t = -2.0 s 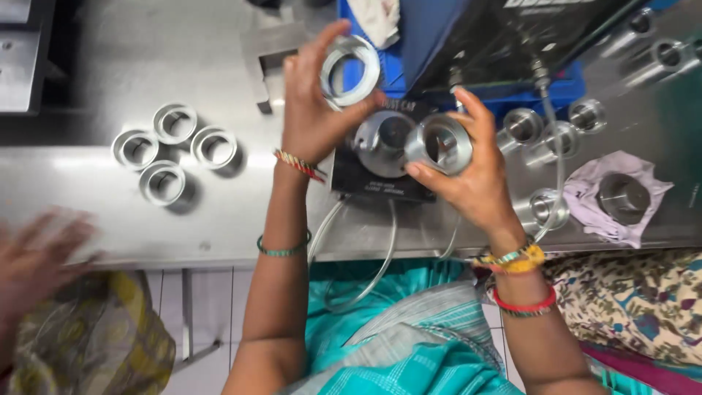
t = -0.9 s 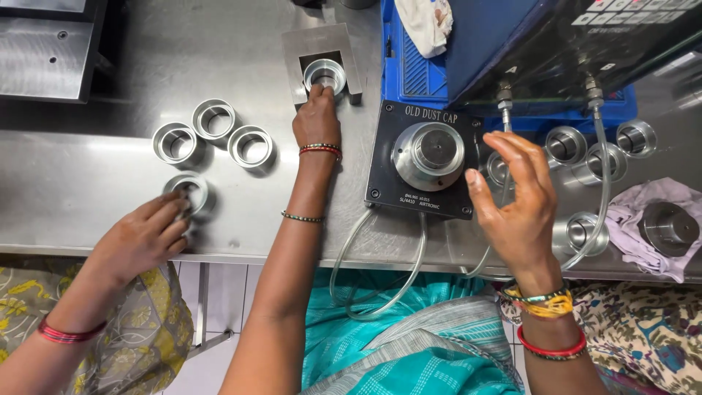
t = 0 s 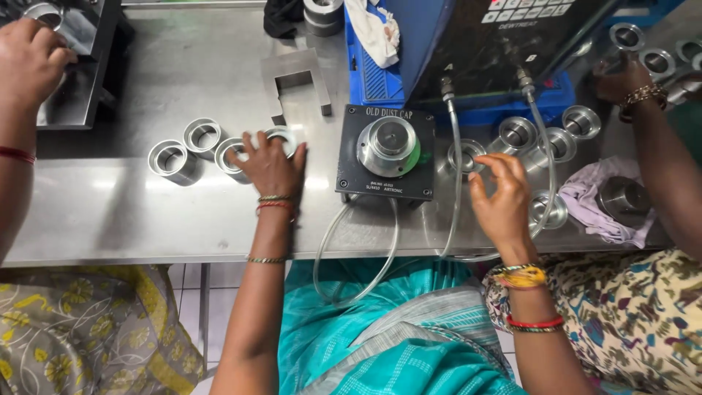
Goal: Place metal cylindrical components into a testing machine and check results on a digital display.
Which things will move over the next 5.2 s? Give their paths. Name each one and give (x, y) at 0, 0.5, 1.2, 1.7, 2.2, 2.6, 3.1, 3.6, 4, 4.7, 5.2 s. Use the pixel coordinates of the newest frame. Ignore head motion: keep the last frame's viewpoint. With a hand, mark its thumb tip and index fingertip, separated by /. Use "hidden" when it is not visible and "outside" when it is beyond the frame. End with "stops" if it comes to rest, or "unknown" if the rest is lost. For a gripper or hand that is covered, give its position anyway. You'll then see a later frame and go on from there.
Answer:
silver metal cylinder: (279, 144) (208, 131) stops
silver metal cylinder: (392, 139) (392, 139) (402, 140) (310, 90) (304, 122) (291, 91) (292, 103) (189, 151) (163, 162) (163, 162) hidden
silver metal cylinder: (466, 157) (466, 178) (511, 156) (402, 132) (383, 130) stops
silver metal cylinder: (547, 210) (547, 210) (547, 210) (547, 210) (547, 210) (547, 210) (547, 210) (482, 193) (482, 198) (475, 199) (486, 188)
left hand: (307, 147)/(283, 147) (290, 141)/(274, 118) (417, 170)/(396, 104) (342, 118)/(306, 65) (322, 142)/(299, 102) (295, 113)/(301, 105) (311, 121)/(297, 121) (247, 133)/(233, 127) (271, 121)/(267, 112) (293, 123)/(229, 94) (292, 120)/(218, 105)
right hand: (473, 174)/(477, 159) (446, 188)/(465, 178) (485, 168)/(518, 151) (378, 156)/(407, 103) (366, 161)/(385, 95) (419, 155)/(431, 112) (482, 212)/(509, 180) (465, 210)/(482, 175) (465, 214)/(488, 176) (464, 215)/(480, 178) (473, 202)/(492, 174)

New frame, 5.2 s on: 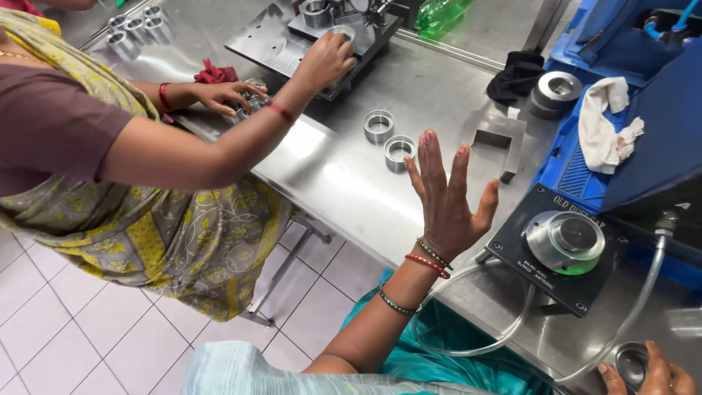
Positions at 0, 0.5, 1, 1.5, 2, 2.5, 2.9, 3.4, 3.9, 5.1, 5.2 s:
silver metal cylinder: (573, 236) (573, 236) (573, 236) (573, 236) (573, 236) (590, 236) (582, 240) (494, 169) (482, 172) stops
silver metal cylinder: (633, 364) (637, 363) (638, 355) (614, 356) (619, 352) (642, 349) outside (603, 220) (576, 215) (595, 230) (589, 229)
left hand: (496, 185)/(462, 148) (405, 149)/(344, 122) (429, 165)/(378, 141) (456, 185)/(449, 162) (590, 277)/(575, 200) (592, 274)/(609, 195) (576, 276)/(612, 202) (505, 199)/(506, 142) (479, 195)/(493, 169) (561, 211)/(562, 195) (567, 218)/(567, 203)
right hand: (607, 368)/(652, 354) (623, 363)/(669, 353) (610, 356)/(654, 342) (588, 363)/(638, 335) (590, 357)/(638, 331) (595, 344)/(647, 334) (696, 335)/outside (555, 235)/(598, 204) (537, 228)/(579, 201) (532, 233)/(571, 207) (536, 235)/(572, 207)

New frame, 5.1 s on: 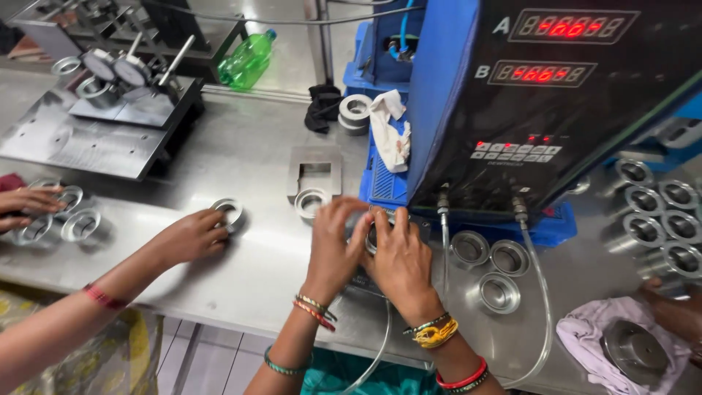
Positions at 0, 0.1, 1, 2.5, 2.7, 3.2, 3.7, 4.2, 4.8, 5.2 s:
silver metal cylinder: (376, 230) (374, 230) hidden (360, 237) (362, 236) (369, 244) (389, 251) (397, 243) (327, 188) (325, 219)
silver metal cylinder: (499, 293) (499, 293) (499, 293) (499, 293) (499, 293) (499, 293) (500, 302) (476, 312) (394, 241) (383, 245)
left hand: (366, 217)/(362, 202) (373, 220)/(372, 206) (382, 220)/(381, 224) (307, 225)/(305, 214) (283, 221)/(289, 210) (380, 247)/(369, 214) (401, 279)/(401, 225) (414, 272)/(398, 210) (358, 213)/(331, 163) (339, 239)/(329, 210)
right hand: (358, 241)/(377, 208) (363, 242)/(379, 207) (369, 242)/(382, 213) (350, 247)/(377, 215) (352, 245)/(380, 214) (385, 269)/(405, 216) (468, 324)/(493, 313) (455, 314)/(488, 296) (376, 259)/(406, 210) (367, 264)/(399, 206)

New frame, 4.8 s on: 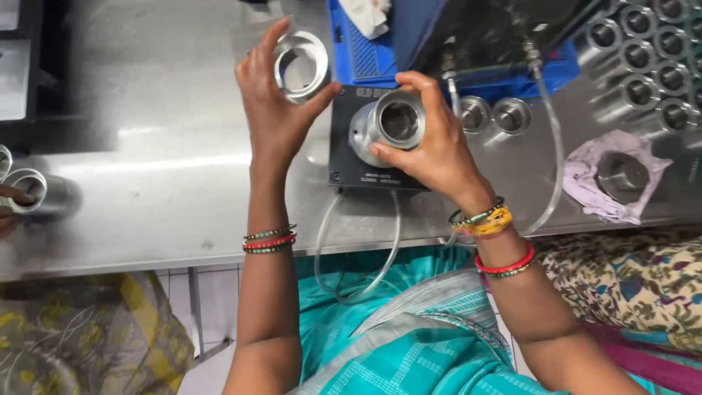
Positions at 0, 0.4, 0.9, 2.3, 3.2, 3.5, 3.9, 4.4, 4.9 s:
silver metal cylinder: (299, 66) (290, 114) (270, 70) (144, 149) stops
silver metal cylinder: (399, 121) (387, 129) (384, 127) hidden (389, 134) (388, 129) (393, 106) (282, 116) (273, 79)
silver metal cylinder: (472, 113) (472, 113) (472, 113) (463, 180) (455, 189) (463, 174) (489, 112) (380, 125) (382, 132)
left hand: (340, 97)/(289, 29) (316, 137)/(294, 103) (277, 98)/(284, 93) (464, 146)/(469, 101) (409, 156)/(379, 94) (407, 160)/(379, 85) (404, 146)/(392, 47) (304, 139)/(273, 84) (278, 105)/(281, 101)
right hand: (376, 148)/(406, 76) (367, 157)/(397, 73) (412, 145)/(425, 95) (457, 186)/(479, 148) (441, 199)/(463, 152) (445, 183)/(473, 151) (464, 129)/(491, 90) (355, 151)/(370, 97) (362, 164)/(378, 97)

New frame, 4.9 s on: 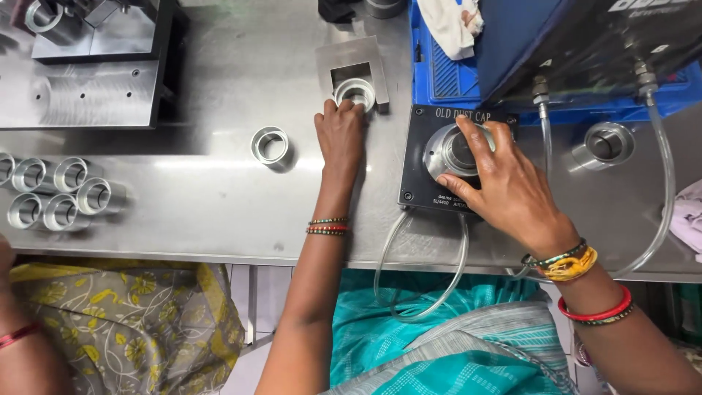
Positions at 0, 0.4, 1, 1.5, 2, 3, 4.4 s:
silver metal cylinder: (354, 95) (348, 86) (307, 143) (251, 131) stops
silver metal cylinder: (461, 150) (459, 148) (462, 139) (462, 139) (479, 146) (359, 135) (349, 105)
silver metal cylinder: (607, 144) (607, 144) (605, 145) (581, 161) (574, 172) (471, 139) (492, 141)
left hand: (356, 120)/(359, 117) (354, 107)/(356, 99) (329, 148)/(306, 149) (400, 118)/(387, 88) (492, 177)/(499, 102) (383, 152)/(355, 106) (373, 129)/(360, 124)
right hand: (440, 181)/(463, 117) (444, 183)/(466, 116) (553, 183)/(583, 153) (554, 183)/(586, 163) (543, 184)/(586, 155) (449, 168)/(473, 109) (559, 205)/(570, 178)

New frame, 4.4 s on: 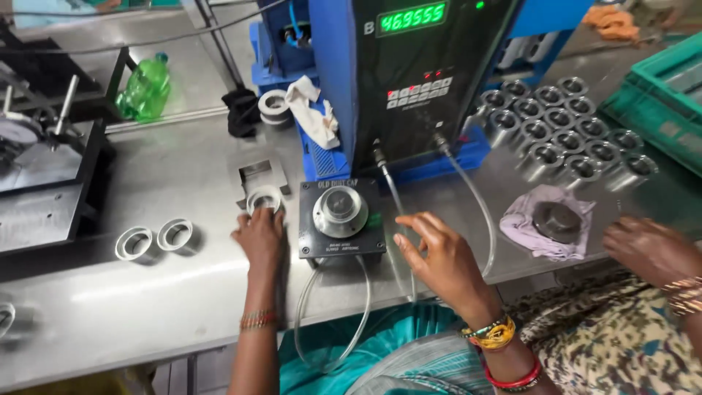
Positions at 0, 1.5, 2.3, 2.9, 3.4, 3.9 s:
silver metal cylinder: (264, 202) (169, 283) stops
silver metal cylinder: (341, 205) (347, 215) (262, 204) (254, 183) (217, 245) (186, 249)
left hand: (281, 216)/(270, 214) (367, 236)/(336, 184) (279, 223)/(262, 198) (262, 197)/(265, 196) (240, 252)/(216, 241) (316, 167)/(305, 150)
right hand: (396, 240)/(399, 220) (423, 266)/(421, 257) (414, 263)/(412, 256) (413, 264)/(411, 256) (413, 261)/(411, 254) (424, 253)/(422, 245)

